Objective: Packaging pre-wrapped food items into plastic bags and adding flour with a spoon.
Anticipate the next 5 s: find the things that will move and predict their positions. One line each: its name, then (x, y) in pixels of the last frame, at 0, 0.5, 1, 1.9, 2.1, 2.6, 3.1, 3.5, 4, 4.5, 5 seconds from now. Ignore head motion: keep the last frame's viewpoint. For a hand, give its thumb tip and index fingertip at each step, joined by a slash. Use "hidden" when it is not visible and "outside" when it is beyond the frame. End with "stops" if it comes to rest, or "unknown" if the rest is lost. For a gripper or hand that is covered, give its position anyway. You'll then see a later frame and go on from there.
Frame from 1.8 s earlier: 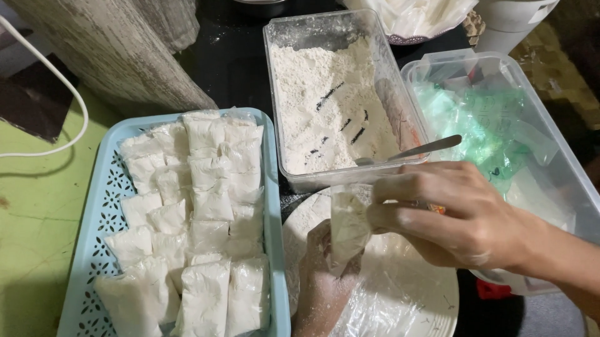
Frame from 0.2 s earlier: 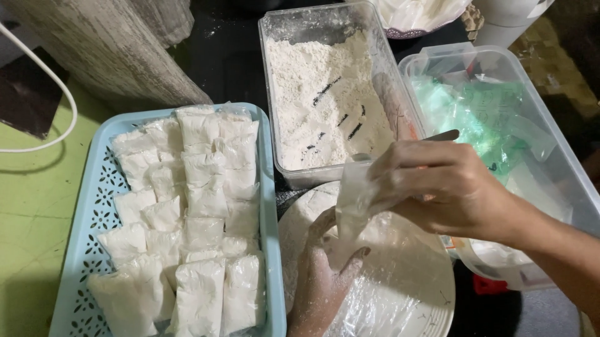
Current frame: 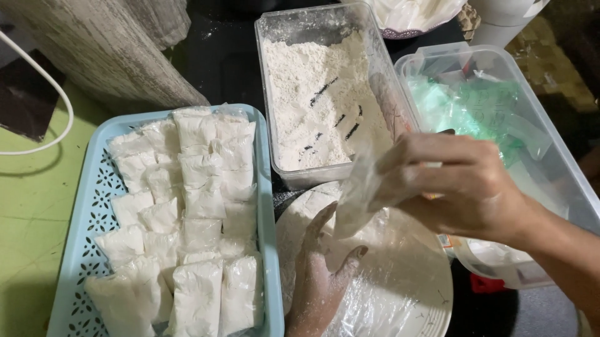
clear plastic bag filled with flour: (356, 197) (359, 199) (333, 195) (345, 192) (343, 196) (356, 185) (351, 186) (348, 185) (333, 199) (335, 213) (334, 214)
left hand: (366, 250)/(329, 205) (334, 229)/(345, 216) (352, 245)/(336, 220) (331, 241)/(339, 245) (330, 241)/(338, 237) (344, 239)/(311, 208) (350, 251)/(330, 231) (346, 250)/(326, 223) (351, 247)/(317, 222) (335, 245)/(343, 243) (331, 246)/(342, 237)
right hand: (370, 199)/(376, 190) (394, 198)/(387, 184) (339, 195)/(345, 209) (346, 200)/(341, 225) (341, 210)/(348, 226) (349, 198)/(340, 204) (354, 189)/(335, 171) (342, 200)/(339, 178) (342, 220)/(328, 200) (343, 221)/(353, 230) (340, 234)/(333, 223)

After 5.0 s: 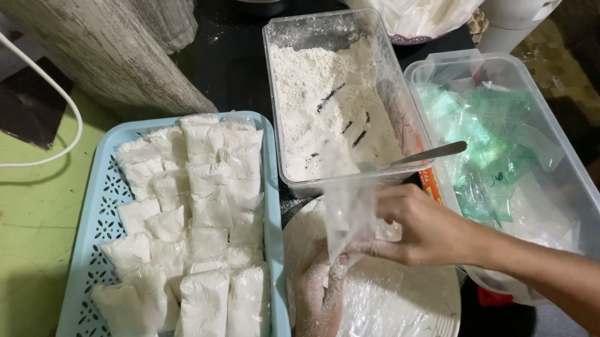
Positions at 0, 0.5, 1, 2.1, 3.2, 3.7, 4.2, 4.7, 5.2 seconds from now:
clear plastic bag filled with flour: (345, 225) (359, 229) (358, 214) (356, 229) (361, 199) (375, 191) (362, 219) (370, 210) (366, 219)
left hand: (342, 257)/(353, 247) (343, 259)/(352, 241) (365, 260)/(348, 230) (359, 264)/(348, 235) (361, 263)/(342, 237) (347, 264)/(336, 223) (369, 263)/(353, 242) (374, 261)/(355, 237) (368, 257)/(352, 235)
right hand: (353, 247)/(345, 234) (354, 257)/(354, 260) (354, 243)/(353, 239) (365, 218)/(347, 201) (365, 202)/(358, 203) (369, 202)/(358, 197) (359, 250)/(355, 245) (370, 219)/(352, 222) (375, 211)/(359, 209)

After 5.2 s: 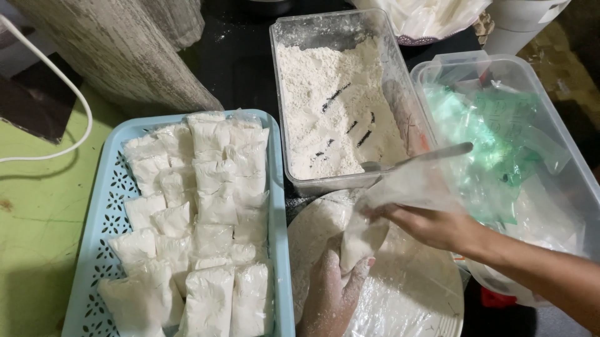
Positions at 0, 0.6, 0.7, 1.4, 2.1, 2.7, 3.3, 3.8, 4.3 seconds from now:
clear plastic bag filled with flour: (369, 220) (359, 219) (355, 217) (353, 211) (342, 241) (365, 271) (383, 254) (369, 234) (369, 228)
left hand: (371, 258)/(355, 235) (366, 263)/(342, 264) (362, 261)/(340, 267) (361, 252)/(344, 233) (341, 251)/(329, 224) (365, 256)/(354, 251) (357, 272)/(362, 245) (337, 252)/(339, 248) (356, 271)/(325, 245)
right hand: (379, 212)/(363, 209) (381, 180)/(377, 179) (366, 217)/(354, 199) (414, 148)/(408, 193) (348, 260)/(338, 239) (381, 275)/(355, 277) (399, 270)/(369, 262) (380, 247)/(355, 236) (364, 231)/(354, 196)

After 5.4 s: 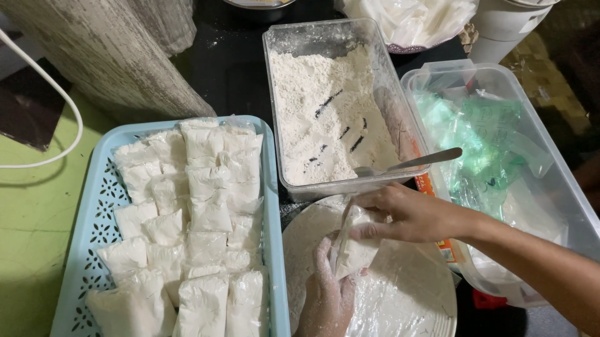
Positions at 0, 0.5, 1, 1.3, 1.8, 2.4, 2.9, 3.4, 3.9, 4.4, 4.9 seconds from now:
clear plastic bag filled with flour: (356, 242) (358, 241) (359, 240) (363, 227) (298, 168) (245, 215) (243, 221) stops
thin clear plastic bag: hidden hidden hidden hidden hidden hidden (351, 273) (352, 267) (350, 250) (343, 233) (335, 232)
left hand: (351, 277)/(335, 237) (351, 275)/(329, 242) (351, 277)/(322, 246) (353, 265)/(345, 250) (381, 280)/(371, 285) (373, 276)/(365, 282) (353, 269)/(346, 254) (354, 268)/(349, 258) (351, 272)/(357, 253) (351, 262)/(344, 250) (340, 266)/(320, 229)
right hand: (352, 235)/(371, 236) (351, 219)/(361, 228) (377, 251)/(351, 226) (365, 250)/(346, 227) (300, 197)/(289, 166) (233, 222)/(226, 191) (359, 234)/(356, 233) (355, 242)/(351, 240) (353, 239)/(350, 228) (350, 204)/(340, 207) (352, 196)/(345, 188)

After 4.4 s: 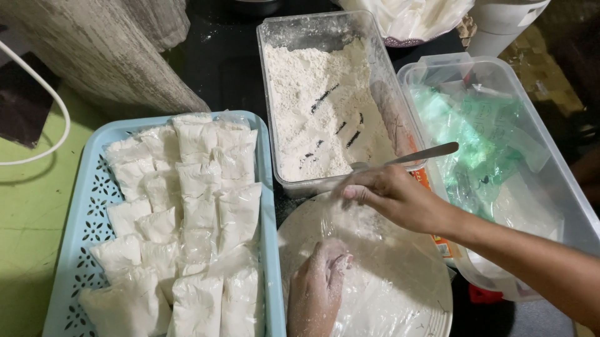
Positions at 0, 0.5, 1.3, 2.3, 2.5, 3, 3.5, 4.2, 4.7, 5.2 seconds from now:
thin clear plastic bag: (337, 229) (330, 228) (343, 225) (352, 241) (354, 238) (358, 249) (360, 242) (359, 239) stops
metal spoon: (406, 158) (406, 158) (406, 158) (406, 158) (406, 158) (406, 158) (390, 164) (366, 98) (329, 96) (336, 142)
left hand: (347, 257)/(340, 246) (336, 262)/(315, 225) (356, 234)/(308, 206) (348, 225)/(349, 203) (342, 259)/(335, 203) (376, 252)/(351, 220) (361, 251)/(345, 219) (360, 253)/(343, 217) (360, 251)/(348, 215) (354, 260)/(348, 217)
right hand: (344, 200)/(334, 203) (346, 192)/(339, 184) (346, 197)/(345, 194) (366, 225)/(343, 241) (360, 219)/(344, 226) (379, 243)/(342, 243) (391, 165)/(385, 146) (377, 107)/(381, 107) (361, 105)/(339, 106) (381, 127)/(344, 143)

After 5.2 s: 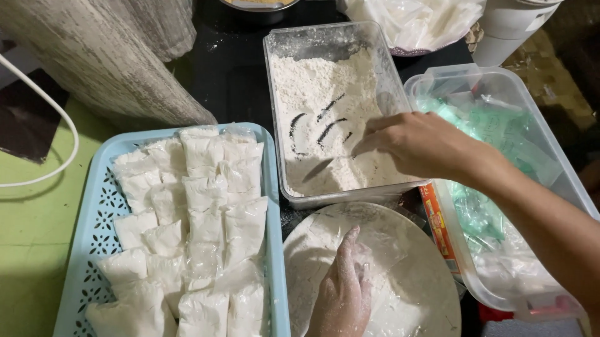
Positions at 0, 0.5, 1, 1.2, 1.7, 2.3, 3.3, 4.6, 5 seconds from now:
thin clear plastic bag: (364, 253) (359, 253) (356, 250) (355, 249) (355, 248) (354, 247) (350, 250) stops
metal spoon: (345, 156) (358, 165) (363, 155) (363, 161) (359, 164) (361, 162) (389, 147) (376, 225) (377, 141)
left hand: (362, 274)/(357, 231) (367, 268)/(351, 228) (377, 263)/(337, 223) (374, 259)/(339, 222) (375, 259)/(344, 222) (372, 258)/(341, 220) (370, 259)/(343, 226) (364, 264)/(346, 229) (348, 274)/(342, 233)
right hand: (391, 141)/(352, 155) (396, 149)/(362, 157) (391, 146)/(367, 153) (379, 150)/(369, 155) (374, 154)/(364, 158) (376, 154)/(364, 156) (412, 140)/(399, 136) (420, 227)/(392, 212) (416, 131)/(403, 127)

